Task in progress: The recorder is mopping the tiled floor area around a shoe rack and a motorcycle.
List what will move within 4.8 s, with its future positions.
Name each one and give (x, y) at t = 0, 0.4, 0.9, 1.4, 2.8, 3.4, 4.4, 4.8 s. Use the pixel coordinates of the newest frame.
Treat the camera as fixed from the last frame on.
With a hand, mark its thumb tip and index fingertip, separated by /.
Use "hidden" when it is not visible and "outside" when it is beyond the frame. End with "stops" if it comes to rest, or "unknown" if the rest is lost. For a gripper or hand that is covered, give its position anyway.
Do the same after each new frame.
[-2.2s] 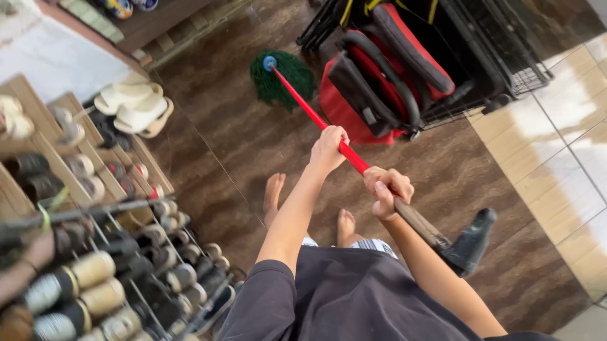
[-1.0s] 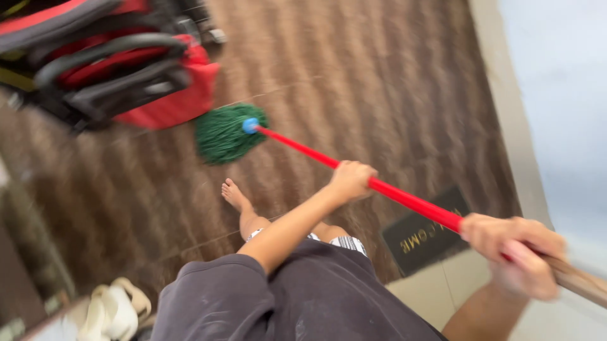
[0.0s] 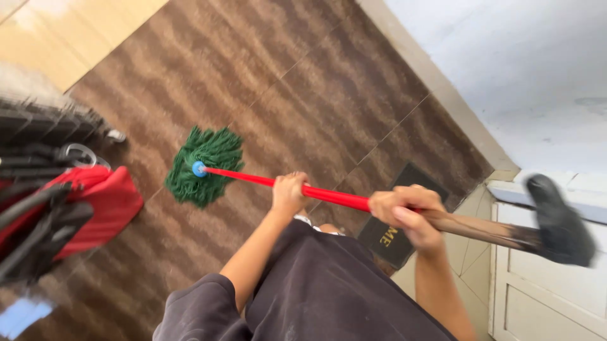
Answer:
green string mop with red handle: (315, 192) (456, 130) (546, 50) (405, 112) outside outside (301, 315) (467, 274)
left hand: (305, 182)/(306, 178) (434, 143)/(433, 136) (517, 69)/(519, 62) (397, 119)/(386, 117) (150, 332)/(147, 340) outside (308, 279)/(304, 282) (454, 257)/(451, 254)
right hand: (399, 211)/(403, 221) outside outside (539, 26)/(552, 35) outside outside outside outside

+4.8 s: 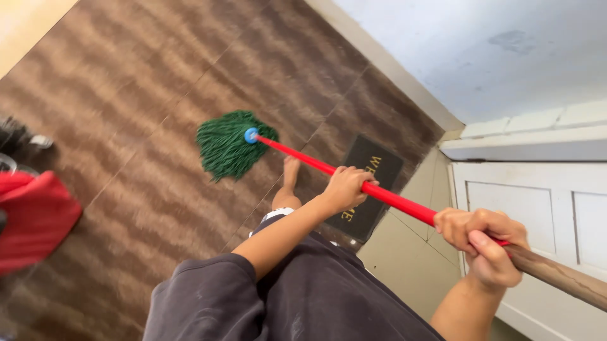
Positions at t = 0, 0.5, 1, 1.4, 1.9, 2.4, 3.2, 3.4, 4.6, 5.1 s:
green string mop with red handle: (372, 189) (443, 76) (496, 33) (386, 83) (237, 303) outside outside outside (324, 274) (418, 209)
left hand: (374, 186)/(372, 184) (434, 91)/(432, 90) (471, 57)/(466, 59) (376, 91)/(370, 98) (233, 286)/(226, 291) (184, 298)/(195, 303) outside outside (300, 248)/(302, 256) (370, 182)/(379, 192)
right hand: (478, 241)/(482, 248) (496, 80)/(505, 90) outside outside (267, 299)/(270, 288) outside outside outside (374, 262)/(374, 250) (531, 172)/(531, 157)

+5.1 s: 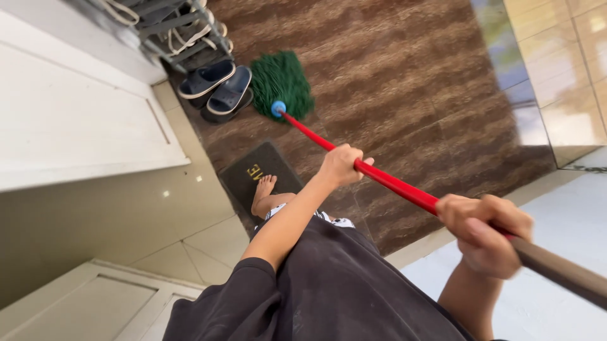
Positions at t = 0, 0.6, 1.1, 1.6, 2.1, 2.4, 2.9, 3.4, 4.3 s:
green string mop with red handle: (365, 169) (339, 153) (339, 180) (343, 339) outside outside (396, 309) (400, 236) outside
left hand: (371, 158)/(353, 164) (349, 154)/(337, 160) (330, 187)/(321, 181) (327, 329)/(319, 316) outside outside (376, 293)/(373, 287) (379, 223)/(371, 219) (428, 332)/(428, 331)
right hand: (475, 225)/(482, 234) (440, 230)/(451, 235) (379, 284)/(378, 292) outside outside outside outside outside outside

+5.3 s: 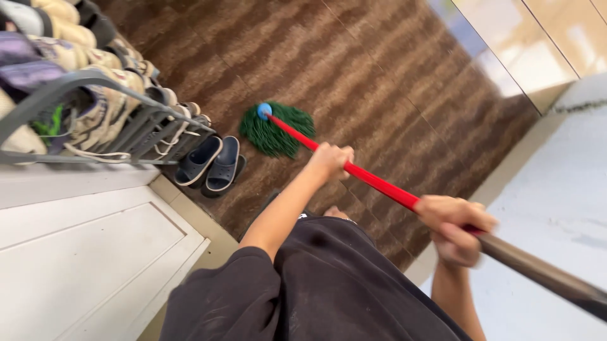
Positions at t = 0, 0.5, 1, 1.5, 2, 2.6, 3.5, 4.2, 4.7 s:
green string mop with red handle: (353, 170) (294, 53) outside outside outside outside outside outside outside
left hand: (348, 166)/(347, 165) (295, 65)/(292, 50) outside outside outside outside outside outside outside
right hand: (449, 229)/(452, 230) (316, 60)/(322, 68) outside outside outside outside outside outside outside

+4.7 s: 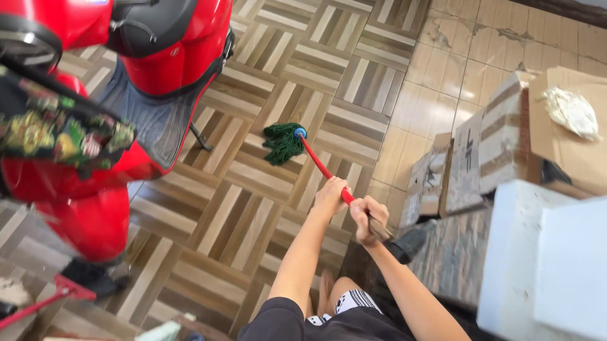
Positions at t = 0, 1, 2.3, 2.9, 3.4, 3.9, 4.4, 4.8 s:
green string mop with red handle: (346, 195) outside outside outside outside outside outside outside
left hand: (350, 189)/(345, 190) (330, 16)/(327, 14) outside outside outside outside outside outside
right hand: (358, 209)/(363, 214) outside outside outside outside outside outside outside

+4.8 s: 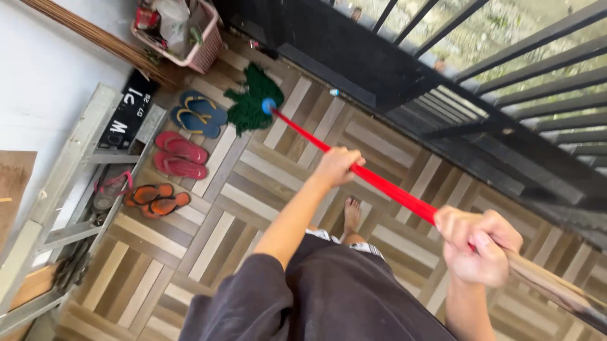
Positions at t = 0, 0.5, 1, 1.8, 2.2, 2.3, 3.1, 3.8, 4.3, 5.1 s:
green string mop with red handle: (360, 170) (309, 142) (456, 274) (334, 179) (492, 313) (514, 337) (544, 335) outside outside outside
left hand: (361, 166)/(355, 165) (311, 138)/(305, 138) (446, 272)/(442, 266) (327, 172)/(321, 173) (457, 301)/(462, 299) (479, 324)/(480, 322) (491, 304)/(487, 301) outside outside outside
right hand: (476, 236)/(473, 243) (367, 194)/(366, 200) outside (394, 239)/(396, 247) outside outside outside outside outside outside

